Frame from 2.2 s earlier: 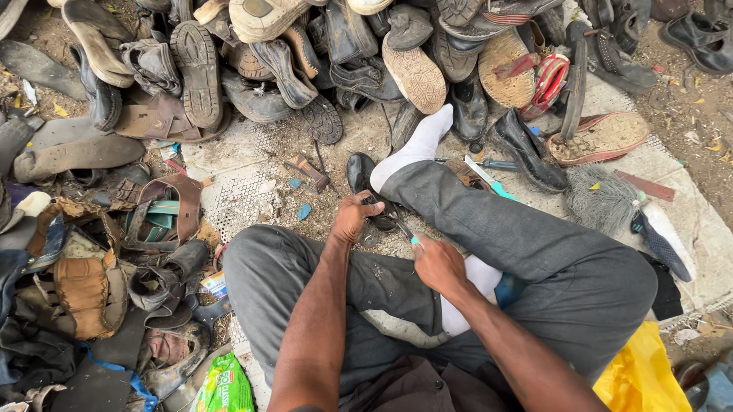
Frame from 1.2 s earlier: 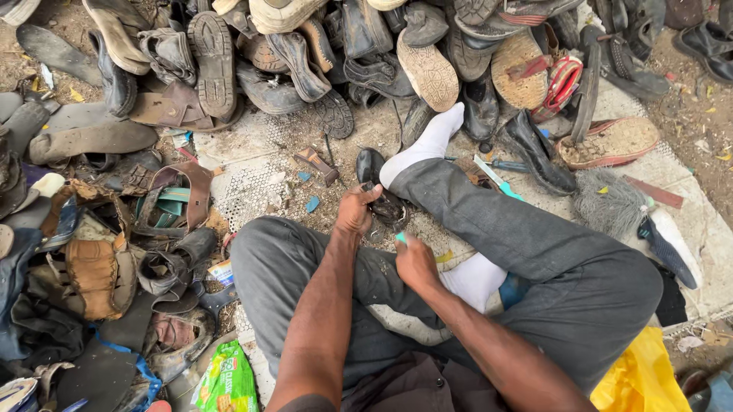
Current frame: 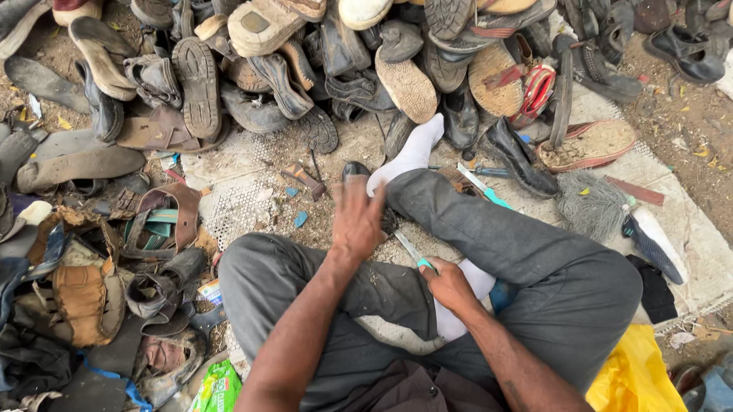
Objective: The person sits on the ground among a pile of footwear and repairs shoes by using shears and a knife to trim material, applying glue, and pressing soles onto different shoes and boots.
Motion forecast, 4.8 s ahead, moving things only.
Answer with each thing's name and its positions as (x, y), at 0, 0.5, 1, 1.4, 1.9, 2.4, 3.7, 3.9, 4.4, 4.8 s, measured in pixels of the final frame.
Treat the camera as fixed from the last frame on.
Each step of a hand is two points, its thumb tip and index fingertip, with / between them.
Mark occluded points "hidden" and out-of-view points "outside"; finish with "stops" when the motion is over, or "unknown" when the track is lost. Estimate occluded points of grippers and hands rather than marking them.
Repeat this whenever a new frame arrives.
knife with teal handle: (417, 256) (419, 251) (412, 224) (404, 223) (406, 223) (398, 220) (397, 222) (404, 229) (412, 219) (408, 221)
small black leather shoe: (364, 190) (363, 194) (342, 200) (341, 213) (343, 216) (341, 219) (362, 206) (367, 208) stops
left hand: (383, 237)/(375, 179) (394, 225)/(395, 214) (392, 218)/(379, 200) (386, 203)/(376, 195) (390, 215)/(386, 203) (387, 205)/(379, 195) (376, 178)/(360, 176) (372, 181)/(351, 175) (396, 218)/(369, 207) (386, 215)/(365, 200)
right hand: (421, 266)/(421, 259) (422, 261)/(422, 257) (415, 235)/(416, 231) (406, 229)/(406, 226) (406, 228)/(408, 223) (399, 226)/(401, 222) (397, 229)/(397, 223) (405, 237)/(406, 233) (417, 229)/(416, 219) (414, 230)/(414, 225)

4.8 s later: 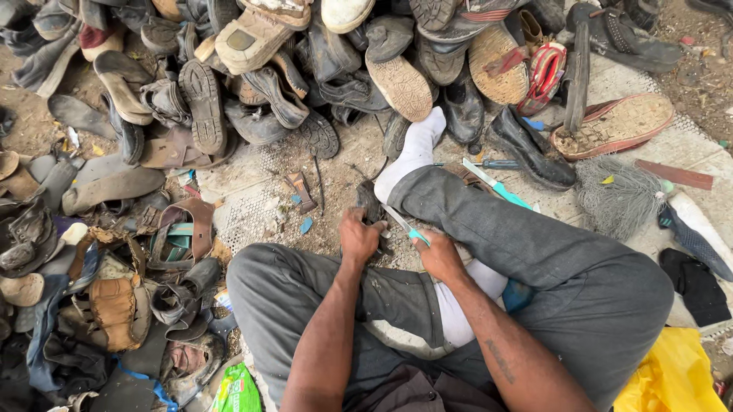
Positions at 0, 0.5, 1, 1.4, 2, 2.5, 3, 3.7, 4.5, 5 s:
knife with teal handle: (409, 229) (398, 225) (399, 229) (400, 242) (390, 253) (404, 241) (405, 240) (410, 261) (433, 266) (393, 188)
small black leather shoe: (366, 213) (361, 211) (362, 211) (361, 212) (364, 214) (366, 217) (377, 212) (385, 227) stops
left hand: (385, 224)/(365, 210) (374, 220)/(363, 209) (373, 219)/(364, 211) (372, 220)/(366, 214) (369, 218)/(363, 212) (382, 223)/(351, 221) (392, 229)/(368, 217) (384, 226)/(376, 224) (377, 229)/(380, 226) (386, 234)/(379, 242)
right hand: (415, 238)/(416, 232) (405, 233)/(407, 232) (404, 238)/(404, 236) (403, 248)/(403, 243) (395, 264)/(396, 258) (407, 248)/(410, 242) (403, 244)/(405, 246) (408, 272)/(412, 274) (433, 279)/(441, 272) (399, 203)/(406, 197)

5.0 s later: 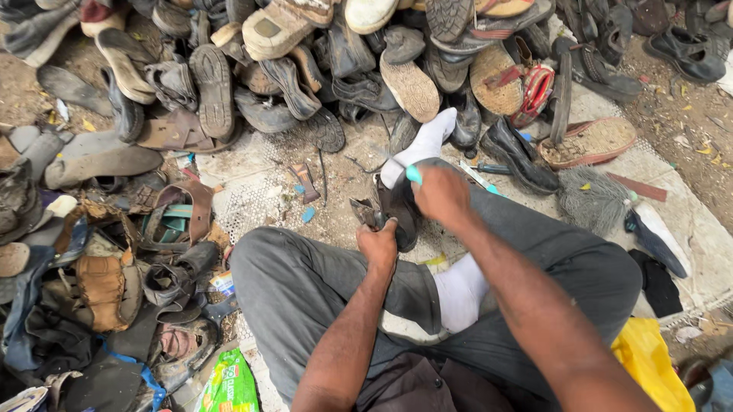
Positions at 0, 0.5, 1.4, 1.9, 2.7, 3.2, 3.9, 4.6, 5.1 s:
knife with teal handle: (409, 172) (286, 131) (418, 259) (423, 238) (414, 240) (446, 232) (415, 242) (404, 229) (429, 229)
small black leather shoe: (395, 211) (394, 211) (393, 213) (393, 212) (395, 212) (402, 213) (390, 203) (383, 212) (393, 244)
left hand: (394, 218)/(385, 226) (386, 221)/(376, 228) (390, 213)/(392, 218) (378, 214)/(379, 218) (373, 240)/(364, 251) (214, 238)/(199, 242) (399, 231)/(387, 208) (260, 184)/(244, 176) (264, 129)/(269, 144)
right hand: (414, 186)/(420, 181) (333, 168)/(319, 150) (419, 267)/(422, 272) (422, 255)/(419, 258) (424, 242)/(409, 232) (462, 242)/(455, 226) (423, 252)/(414, 239) (400, 240)/(405, 248) (424, 255)/(421, 248)

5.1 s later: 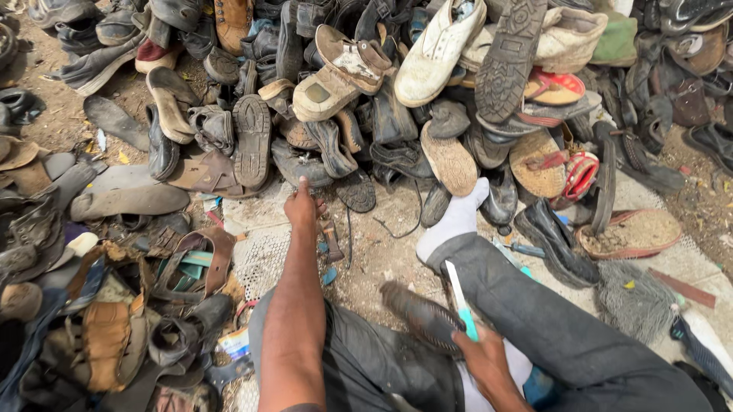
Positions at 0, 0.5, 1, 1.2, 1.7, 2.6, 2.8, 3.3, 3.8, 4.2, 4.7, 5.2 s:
knife with teal handle: (463, 307) (466, 303) (469, 300) (462, 298) (462, 306) (424, 291) (427, 299) (428, 308) (417, 298) (423, 309) (434, 317) (441, 320)
dusty grey shoe: (331, 148) (334, 133) (367, 199) (386, 284) (406, 281) (417, 276) (419, 277) (415, 278) (415, 276) (417, 276) (428, 287) (438, 288)
left hand: (303, 179)/(305, 192) (364, 160)/(335, 150) (355, 217)/(357, 227) (372, 272)/(375, 271) (382, 282)/(374, 273) (402, 279)/(391, 282) (399, 281)/(391, 280) (398, 284)/(395, 286) (398, 287)/(396, 284) (398, 290)/(397, 285) (414, 296)/(411, 293) (426, 295)/(419, 289)
right hand: (455, 335)/(451, 326) (576, 219)/(586, 220) (481, 317)/(474, 312) (470, 312)/(460, 317) (467, 325)/(463, 322) (432, 302)/(432, 298) (441, 323)/(442, 307) (440, 333)/(441, 317) (423, 316)/(426, 301) (432, 333)/(435, 315) (444, 338)/(446, 321) (451, 337)/(451, 327)

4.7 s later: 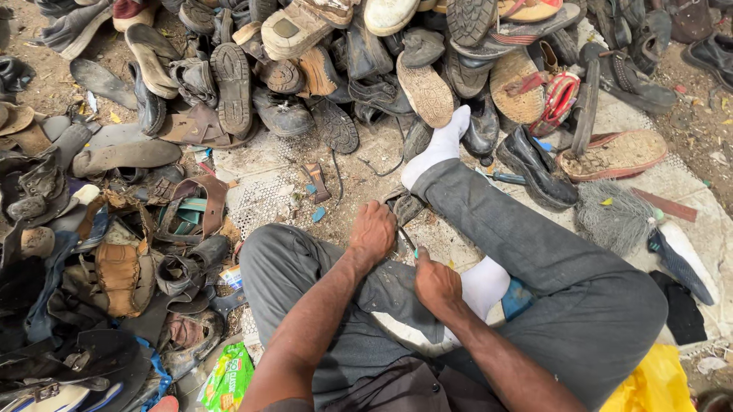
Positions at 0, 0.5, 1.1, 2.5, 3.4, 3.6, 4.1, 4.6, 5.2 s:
knife with teal handle: (411, 246) (417, 248) (431, 239) (424, 255) (424, 256) (420, 262) (424, 251) (441, 254) (425, 228)
dusty grey shoe: (397, 212) (405, 211) (411, 209) (419, 210) (429, 219) (430, 219) (428, 218) (412, 216) (395, 217)
left hand: (390, 228)/(388, 225) (401, 225)/(395, 222) (416, 217)/(409, 221) (427, 211)/(419, 218) (435, 207)/(435, 215) (432, 206)/(433, 213) (421, 224)/(426, 218) (412, 232)/(408, 228) (416, 213)/(410, 211)
right hand: (420, 264)/(423, 249) (426, 262)/(427, 254) (438, 247)/(440, 247) (420, 266)/(419, 267) (419, 264)/(418, 263) (415, 274)/(421, 262) (416, 251)/(416, 253) (436, 257)/(441, 249) (423, 232)/(428, 229)

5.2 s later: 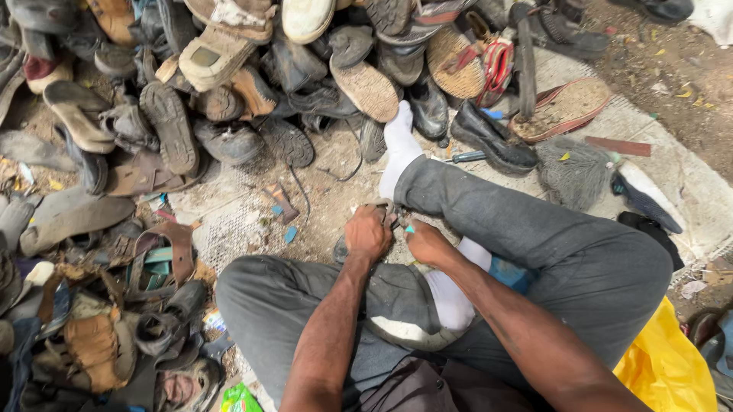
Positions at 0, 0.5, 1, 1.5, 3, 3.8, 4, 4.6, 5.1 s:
knife with teal handle: (407, 227) (401, 229) (394, 232) (393, 241) (391, 222) (389, 237) (398, 280) (413, 254) (423, 275)
left hand: (393, 215)/(387, 213) (390, 212)/(383, 211) (385, 211)/(378, 213) (380, 207)/(374, 214) (373, 202)/(361, 198) (373, 204)/(364, 200) (371, 204)/(362, 201) (395, 214)/(368, 203) (393, 213)/(369, 206)
right hand: (405, 231)/(409, 227) (397, 232)/(404, 226) (393, 237)/(399, 242) (390, 244)/(395, 246) (401, 237)/(398, 225) (395, 246)/(388, 229) (407, 285)/(401, 268) (415, 264)/(412, 252) (422, 273)/(420, 261)

